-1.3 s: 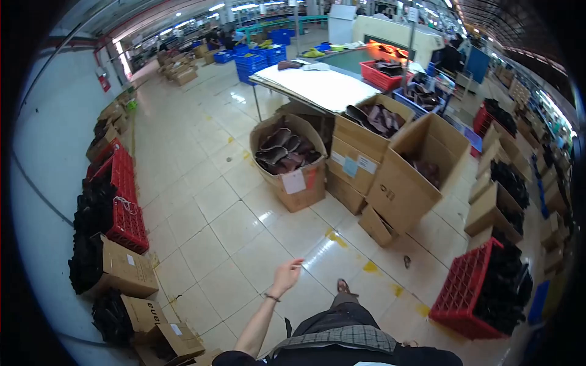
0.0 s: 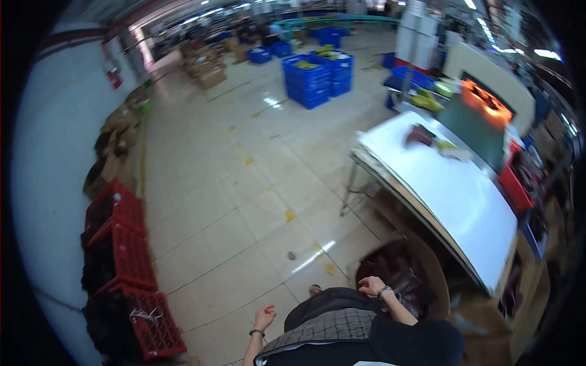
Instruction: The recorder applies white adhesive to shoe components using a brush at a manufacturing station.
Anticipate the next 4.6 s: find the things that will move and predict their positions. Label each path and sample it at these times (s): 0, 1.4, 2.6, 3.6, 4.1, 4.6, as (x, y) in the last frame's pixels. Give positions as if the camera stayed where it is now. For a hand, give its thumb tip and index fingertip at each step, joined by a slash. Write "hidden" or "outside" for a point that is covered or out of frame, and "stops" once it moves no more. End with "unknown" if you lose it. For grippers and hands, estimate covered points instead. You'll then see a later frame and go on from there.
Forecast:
olive-green shoe last with white insole: hidden (447, 86) (447, 86) (473, 114) (468, 98) (468, 98)
olive-green shoe last with white insole: hidden (448, 82) (448, 82) (452, 87) (482, 109) (491, 128)
left hand: (274, 314)/(271, 304) (310, 109)/(312, 111) (438, 80)/(441, 80) (449, 83)/(447, 86) (482, 108)/(480, 112) (487, 127)/(489, 130)
right hand: (359, 290)/(359, 283) (357, 91)/(358, 91) (431, 81)/(434, 83) (462, 110)/(469, 109) (459, 101)/(462, 102) (434, 90)/(435, 92)

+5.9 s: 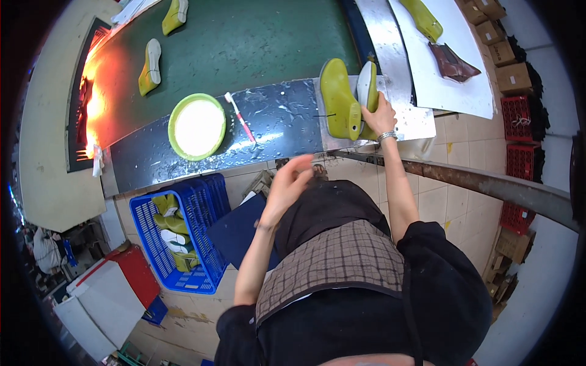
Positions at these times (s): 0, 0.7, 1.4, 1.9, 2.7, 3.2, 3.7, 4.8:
olive-green shoe last with white insole: (339, 99) (311, 122) (187, 229) (192, 194) (202, 183) (202, 177) (172, 160) (170, 150)
pink and white toothbrush: (241, 118) (241, 118) (211, 101) (178, 135) (165, 134) (182, 128) (175, 154) (165, 150)
left hand: (310, 172)/(310, 158) (304, 130)/(298, 111) (182, 250)/(183, 215) (165, 202)/(189, 179) (172, 185)/(202, 170) (174, 177)/(193, 162) (140, 165)/(163, 137) (138, 157)/(156, 136)
right hand: (361, 107)/(379, 92) (367, 72)/(369, 62) (235, 103)/(230, 97) (201, 121)/(199, 116) (186, 126)/(185, 120) (203, 118)/(202, 115) (198, 143)/(192, 137) (188, 138)/(182, 133)

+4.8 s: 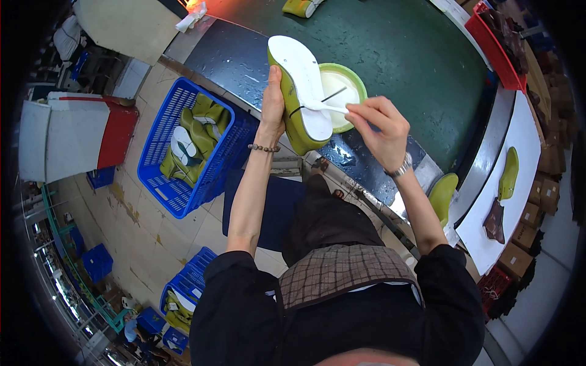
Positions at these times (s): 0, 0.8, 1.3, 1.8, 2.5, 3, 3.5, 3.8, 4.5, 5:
olive-green shoe last with white insole: (299, 93) (312, 92) (359, 58) (396, 50) (414, 23) stops
olive-green shoe last with white insole: (442, 198) (442, 198) (442, 198) (434, 209) (443, 192) (418, 152) (433, 189) stops
pink and white toothbrush: (333, 108) (352, 119) (436, 139) (434, 247) (439, 232) (439, 176) (449, 200) (480, 193) (450, 141) (443, 129)
left hand: (271, 67)/(298, 68) (288, 66)/(320, 65) (370, 25)/(376, 44) (418, 41)/(404, 42) (432, 115)/(441, 110) (419, 165)/(421, 144) (220, 153)/(218, 148) (202, 155)/(196, 158) (216, 109)/(217, 121) (191, 144)/(182, 152)
right hand: (350, 118)/(351, 109) (369, 127)/(371, 118) (434, 150)/(437, 149) (426, 236)/(436, 242) (436, 216)/(431, 213) (422, 190)/(411, 177) (433, 202)/(443, 209) (470, 196)/(483, 198) (445, 141)/(452, 135) (438, 128)/(444, 123)

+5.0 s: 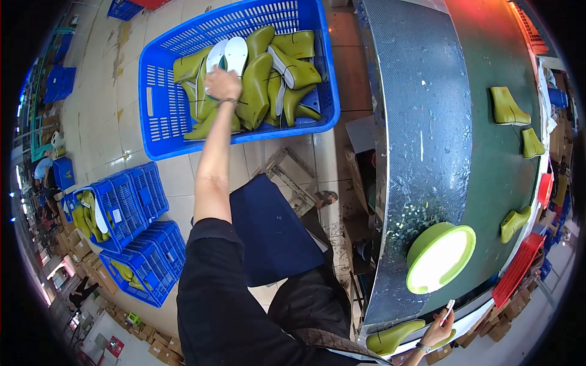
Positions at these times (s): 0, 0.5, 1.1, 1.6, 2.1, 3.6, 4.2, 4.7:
teal shoe last with white insole: (215, 62) (209, 71) (120, 189) (304, 361) outside (438, 293) (456, 301) (473, 287)
pink and white toothbrush: (447, 312) (451, 298) (471, 279) (444, 280) (454, 271) (486, 312) (506, 308) (480, 327)
left hand: (233, 71)/(213, 69) (211, 72)/(202, 84) (99, 189)/(133, 122) (144, 313)/(303, 205) (389, 329)/(443, 299) (455, 262)/(430, 246) (480, 271)/(455, 255) (494, 236)/(476, 258)
right hand: (446, 311)/(451, 307) (451, 297)/(455, 293) (457, 287)/(464, 280) (439, 282)/(440, 279) (445, 280)/(445, 275) (476, 306)/(480, 300) (494, 303)/(496, 299) (466, 318)/(473, 315)

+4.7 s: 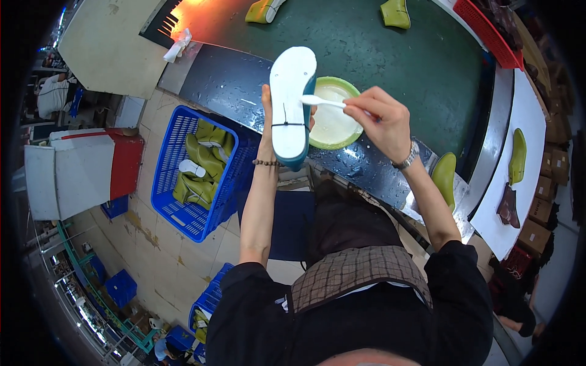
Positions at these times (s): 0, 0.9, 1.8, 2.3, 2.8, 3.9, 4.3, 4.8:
teal shoe last with white insole: (293, 106) (297, 86) (331, 36) stops
pink and white toothbrush: (331, 103) (329, 103) (361, 129) (368, 136) (368, 136) (368, 136) hidden hidden
left hand: (261, 86)/(310, 89) (272, 71)/(293, 71) (342, 15)/(338, 16) (521, 89)/(539, 67) unknown
right hand: (349, 112)/(349, 103) (343, 115)/(345, 109) (368, 132)/(371, 138) (422, 212)/(426, 207) (400, 314)/(400, 311) (475, 300)/(478, 296) (518, 279)/(522, 276) (555, 246)/(559, 250)

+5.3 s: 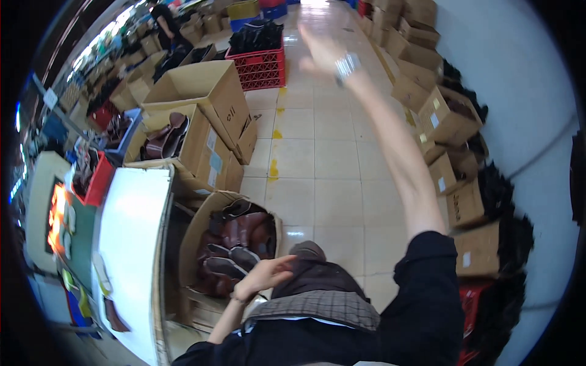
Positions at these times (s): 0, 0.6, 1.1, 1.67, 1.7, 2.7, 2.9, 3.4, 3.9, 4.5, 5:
brown leather shoe upper: hidden hidden hidden hidden hidden (86, 176) (86, 176) (86, 176) (88, 174) (68, 161) (82, 155)
left hand: (290, 277)/(294, 257) (228, 120)/(221, 116) (203, 117)/(193, 124) (180, 70)/(177, 72) (177, 66)/(174, 68) (116, 111)/(115, 114) (113, 123)/(112, 127) (91, 137)/(89, 140) (88, 174)/(82, 179) (69, 157)/(68, 161) (79, 157)/(80, 166)
right hand: (306, 60)/(301, 24) (321, 120)/(320, 121) (270, 64)/(268, 64) (250, 63)/(251, 64) (248, 64)/(249, 65) (160, 92)/(161, 93) (150, 102)/(152, 102) (109, 146)/(110, 148) (89, 168)/(90, 170) (64, 167)/(64, 172) (77, 164)/(78, 166)

